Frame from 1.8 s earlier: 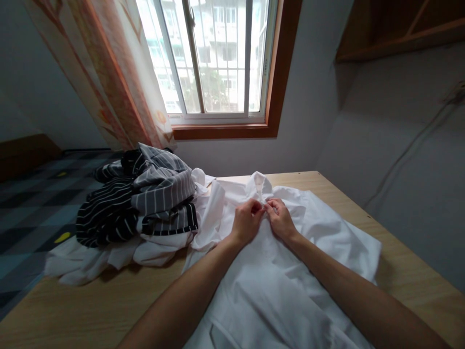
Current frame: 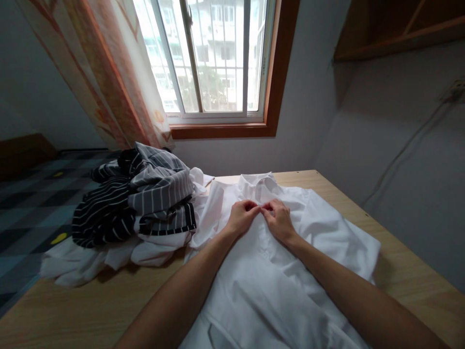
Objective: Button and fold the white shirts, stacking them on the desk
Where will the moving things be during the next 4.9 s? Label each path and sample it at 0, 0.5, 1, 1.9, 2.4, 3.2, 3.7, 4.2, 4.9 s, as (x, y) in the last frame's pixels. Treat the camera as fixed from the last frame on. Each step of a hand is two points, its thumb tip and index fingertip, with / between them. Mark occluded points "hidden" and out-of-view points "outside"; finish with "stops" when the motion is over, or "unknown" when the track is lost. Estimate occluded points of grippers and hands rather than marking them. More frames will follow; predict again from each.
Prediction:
white button-up shirt: (270, 260) (269, 260) (269, 261) (268, 260) (268, 260) (270, 264) (263, 272) (271, 263) (266, 257)
left hand: (261, 208)/(260, 212) (259, 207)/(259, 210) (260, 209)/(263, 213) (261, 211)/(256, 208) (259, 213)/(260, 211) (251, 227)/(226, 237) (227, 230)/(233, 233) (267, 226)/(262, 227) (262, 221)/(259, 220)
right hand: (261, 208)/(262, 211) (262, 207)/(263, 211) (263, 208)/(262, 212) (265, 205)/(264, 211) (272, 202)/(271, 205) (284, 186)/(283, 189) (276, 238)/(275, 230) (342, 248)/(364, 258) (263, 220)/(264, 221)

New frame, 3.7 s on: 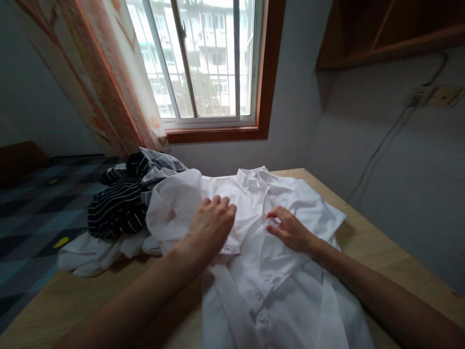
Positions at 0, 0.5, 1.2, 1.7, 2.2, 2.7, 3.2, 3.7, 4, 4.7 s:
white button-up shirt: (258, 252) (265, 249) (261, 243) stops
left hand: (226, 218)/(231, 221) (260, 217)/(256, 218) (256, 213)/(254, 213) (258, 213)/(256, 213) (257, 212)/(255, 212) (258, 212)/(255, 213) (257, 211)/(256, 212) (260, 212)/(262, 213) (247, 204)/(247, 204) (258, 218)/(253, 214)
right hand: (268, 225)/(268, 219) (323, 231)/(340, 237) (257, 212)/(258, 213) (258, 211)/(259, 212) (260, 211)/(259, 210) (259, 211)/(258, 211) (259, 210)/(260, 214) (261, 211)/(259, 213) (271, 201)/(269, 206) (266, 185)/(266, 184)

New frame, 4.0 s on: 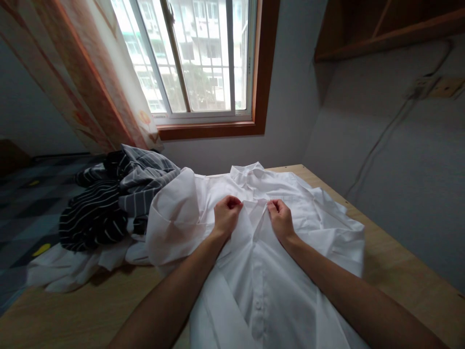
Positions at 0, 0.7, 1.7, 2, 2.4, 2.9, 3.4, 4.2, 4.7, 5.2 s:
left hand: (242, 205)/(243, 205) (255, 220)/(249, 217) (250, 223)/(250, 223) (253, 223)/(253, 225) (252, 221)/(250, 221) (285, 293)/(278, 294) (251, 237)/(237, 233) (257, 216)/(250, 216) (259, 215)/(253, 217) (257, 214)/(256, 217)
right hand: (268, 202)/(267, 207) (262, 185)/(263, 183) (255, 222)/(255, 223) (257, 220)/(256, 221) (255, 219)/(255, 222) (287, 189)/(286, 190) (289, 183)/(289, 184) (263, 212)/(259, 211) (257, 215)/(259, 216) (259, 214)/(259, 216)

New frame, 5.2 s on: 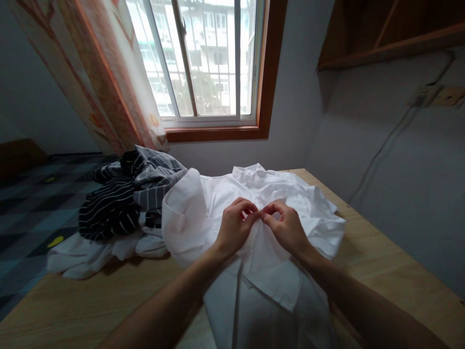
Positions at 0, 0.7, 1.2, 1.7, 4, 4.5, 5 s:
white button-up shirt: (257, 242) (256, 241) (274, 241) (266, 245) (144, 197) (142, 201) (128, 199)
left hand: (259, 212)/(258, 215) (239, 197)/(236, 197) (113, 160)/(90, 165) (237, 265)/(242, 211) (165, 188)/(169, 189) (156, 186)/(155, 182) (248, 281)/(242, 219)
right hand: (261, 213)/(261, 215) (277, 205)/(278, 211) unknown

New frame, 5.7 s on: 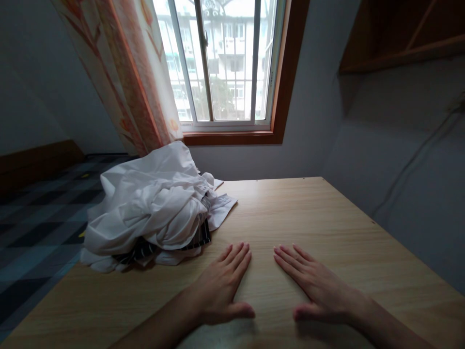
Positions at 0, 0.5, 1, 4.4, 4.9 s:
white button-up shirt: (154, 201) (154, 201) (154, 201) (279, 252) (276, 274)
left hand: (256, 323)/(256, 256) (256, 321)/(256, 257) (211, 245)/(223, 240) (206, 234)/(205, 239) (227, 199)/(218, 193)

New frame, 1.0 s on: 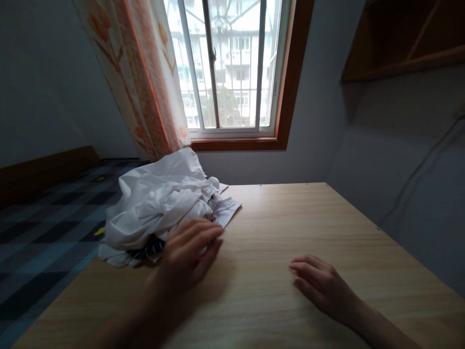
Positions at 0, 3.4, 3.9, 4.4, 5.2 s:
white button-up shirt: (164, 197) (280, 251) (277, 273) (269, 269) (270, 259)
left hand: (217, 241)/(228, 236) (213, 231)/(212, 235) (232, 201)/(224, 195) (252, 218)/(241, 211) (253, 207)/(248, 203)

